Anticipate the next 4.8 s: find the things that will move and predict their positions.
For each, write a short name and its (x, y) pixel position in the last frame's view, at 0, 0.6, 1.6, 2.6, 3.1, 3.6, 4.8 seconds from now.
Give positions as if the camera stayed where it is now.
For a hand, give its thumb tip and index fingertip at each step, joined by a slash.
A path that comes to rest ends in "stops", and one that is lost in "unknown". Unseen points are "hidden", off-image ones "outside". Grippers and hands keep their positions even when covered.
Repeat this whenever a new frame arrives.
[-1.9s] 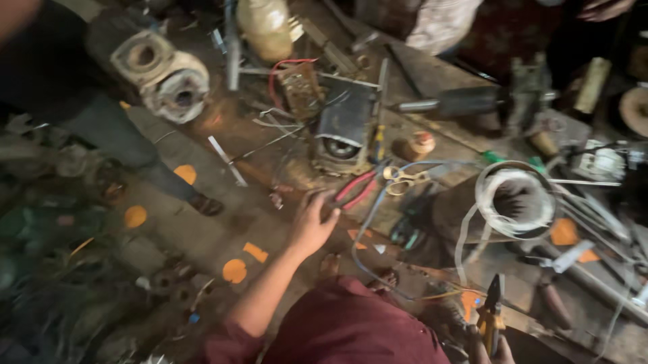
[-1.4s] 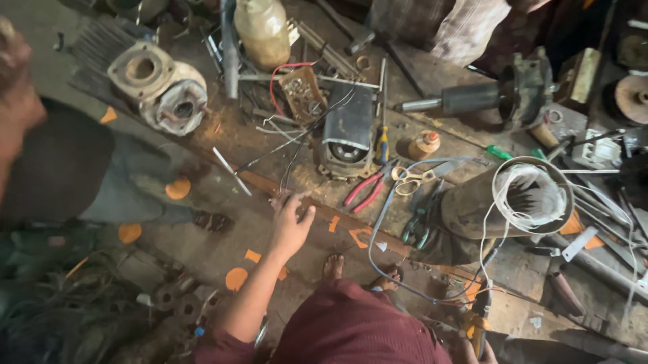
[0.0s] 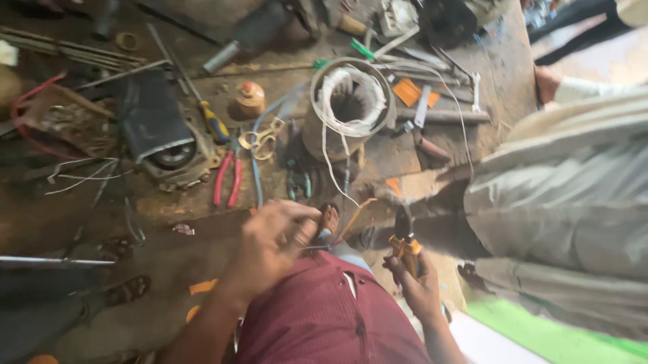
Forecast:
yellow-handled pliers: (405, 246) (425, 263) (406, 207) (401, 222) (405, 226) (398, 223) (388, 199)
white stator lead wires: (330, 170) (330, 170) (281, 172) (290, 167) (304, 173) (306, 182) (324, 176)
blue-grey power cable: (256, 177) (256, 177) (256, 177) (256, 177) (256, 177) (256, 177) (243, 214)
left hand: (314, 224)/(315, 211) (366, 230)/(365, 199) (308, 223)/(300, 209) (315, 198)/(295, 199) (322, 204)/(301, 210) (331, 213)/(306, 219) (337, 205)/(325, 201)
right hand: (392, 258)/(394, 245) (414, 272)/(415, 258) (403, 228)/(406, 214) (409, 246)/(424, 235) (410, 250)/(424, 239) (403, 245)/(414, 234) (408, 209)/(408, 195)

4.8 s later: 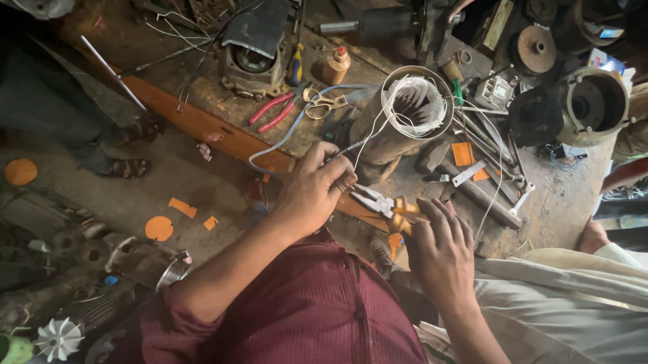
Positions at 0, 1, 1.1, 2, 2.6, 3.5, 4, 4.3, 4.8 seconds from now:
yellow-handled pliers: (397, 213) (394, 220) (391, 222) (402, 261) (420, 246) (410, 241) (405, 238) (398, 227) (400, 226)
green-handled cutting pliers: (339, 126) (339, 126) (339, 126) (294, 163) (260, 191) (330, 224) (322, 226) stops
left hand: (355, 181)/(349, 171) (357, 183)/(347, 175) (357, 184)/(345, 175) (348, 149)/(341, 121) (264, 233)/(255, 216) (330, 239)/(317, 243) (325, 238)/(309, 245) stops
right hand: (408, 233)/(416, 220) (400, 246)/(406, 229) (398, 248)/(405, 232) (395, 281)/(408, 272) (413, 264)/(412, 249) (403, 257)/(409, 243) (403, 258)/(417, 250) (398, 248)/(408, 234) (402, 247)/(409, 231)

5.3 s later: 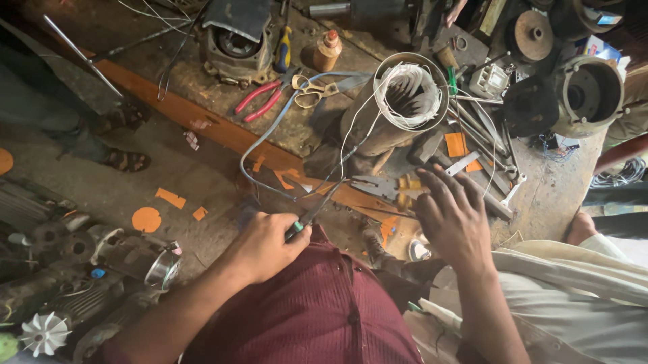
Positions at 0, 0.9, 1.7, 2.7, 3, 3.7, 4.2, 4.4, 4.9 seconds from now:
yellow-handled pliers: (405, 190) (399, 209) (382, 231) (393, 221) (386, 247) (391, 218) (389, 221) (387, 243) (390, 220)
green-handled cutting pliers: (306, 219) (301, 222) (290, 214) (297, 215) (300, 213) (300, 214) (306, 214) stops
left hand: (309, 229)/(290, 239) (308, 236)/(298, 230) (296, 219)/(276, 227) (300, 227)/(280, 229) (304, 220)/(287, 223) (303, 224)/(284, 228) (309, 224)/(294, 227) stops
right hand: (417, 206)/(422, 199) (411, 220)/(421, 212) (376, 267)/(391, 224) (394, 246)/(404, 202) (388, 267)/(382, 244) (406, 238)/(395, 201) (404, 239)/(396, 206) (381, 256)/(374, 237) (396, 236)/(396, 201)

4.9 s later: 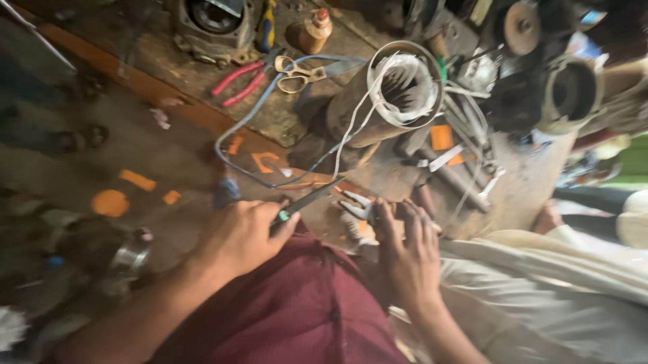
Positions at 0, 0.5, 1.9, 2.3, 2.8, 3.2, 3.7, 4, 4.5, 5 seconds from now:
yellow-handled pliers: (377, 216) (376, 223) (367, 226) (373, 229) (393, 198) (416, 242) (371, 251) (342, 244) (340, 233) (348, 236)
green-handled cutting pliers: (292, 209) (293, 209) (291, 208) (291, 203) (219, 153) (297, 87) (301, 105) stops
white stator lead wires: (342, 145) (342, 145) (342, 145) (342, 145) (342, 145) (342, 145) (342, 145) (350, 151) (351, 145) (358, 148)
blue-grey power cable: (241, 122) (241, 122) (241, 122) (241, 122) (241, 122) (241, 122) (241, 122) (253, 131) stops
left hand: (295, 218)/(280, 219) (297, 217)/(277, 221) (295, 216)/(272, 221) (295, 213)/(282, 203) (231, 163)/(204, 164) (312, 104)/(299, 77) (332, 164)/(341, 161) (347, 195)/(344, 196) stops
right hand: (382, 232)/(383, 197) (373, 240)/(372, 198) (365, 241)/(370, 212) (371, 241)/(369, 217) (381, 206)/(395, 190) (393, 243)/(439, 235) (352, 262)/(362, 244) (321, 264)/(337, 245) (316, 240)/(333, 228) (327, 240)/(338, 236)

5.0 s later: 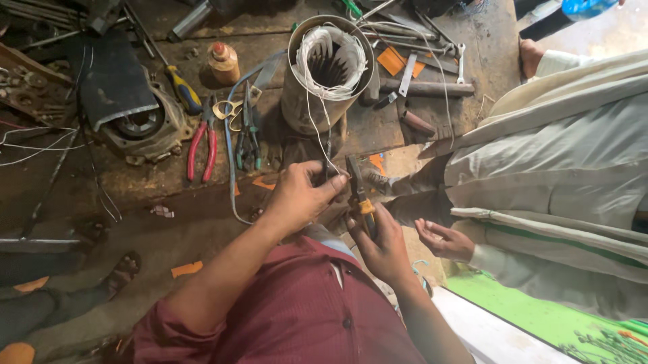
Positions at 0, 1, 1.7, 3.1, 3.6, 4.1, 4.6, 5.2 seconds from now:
yellow-handled pliers: (364, 206) (380, 163) (367, 115) stops
black electrical tape roll: (386, 100) (386, 100) (386, 100) (386, 100) (396, 99) (400, 114) (384, 146) (365, 159)
white stator lead wires: (318, 136) (304, 137) (297, 138) (334, 118) (317, 143) (297, 143) (301, 117) (321, 136)
blue-grey power cable: (231, 174) (236, 172) (236, 177) (238, 165) (241, 170) (244, 168) (248, 168) (255, 169)
left hand: (343, 180)/(339, 183) (330, 178)/(320, 166) (316, 186)/(302, 176) (315, 181)/(306, 189) (312, 208)/(293, 177) (305, 196)/(298, 167) (289, 177)/(290, 159) (315, 189)/(307, 173)
right hand: (351, 222)/(357, 212) (371, 174)/(382, 150) (328, 155)/(313, 137) (337, 137)/(329, 137) (377, 100)/(377, 98) (385, 112)/(377, 109) (384, 162)/(339, 140) (363, 176)/(342, 156)

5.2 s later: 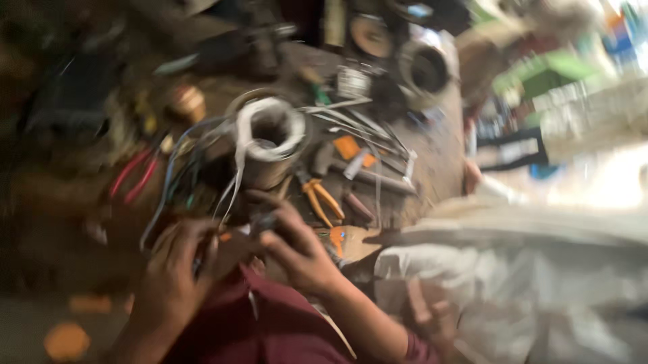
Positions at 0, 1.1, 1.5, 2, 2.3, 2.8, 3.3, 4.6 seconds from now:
black electrical tape roll: (263, 223) (251, 228) (234, 214) (228, 221) (220, 222) (206, 237) (206, 221) (237, 208)
white stator lead wires: (232, 192) (215, 186) (214, 191) (212, 190) (213, 187) (207, 189) (217, 178) (209, 180)
blue-grey power cable: (160, 207) (115, 218) (108, 220) (113, 223) (113, 223) (102, 225) (107, 221) (105, 220)
left hand: (216, 243)/(212, 225) (207, 238)/(197, 223) (202, 243)/(192, 232) (200, 240)/(183, 224) (200, 241)/(184, 211) (193, 243)/(187, 229) (200, 238)/(191, 212) (190, 230)/(180, 220)
right hand: (263, 241)/(250, 217) (247, 250)/(253, 240) (233, 232)/(236, 223) (222, 238)/(229, 222) (220, 240)/(224, 224) (230, 260)/(221, 243) (225, 212)/(225, 166) (226, 224)/(228, 199)

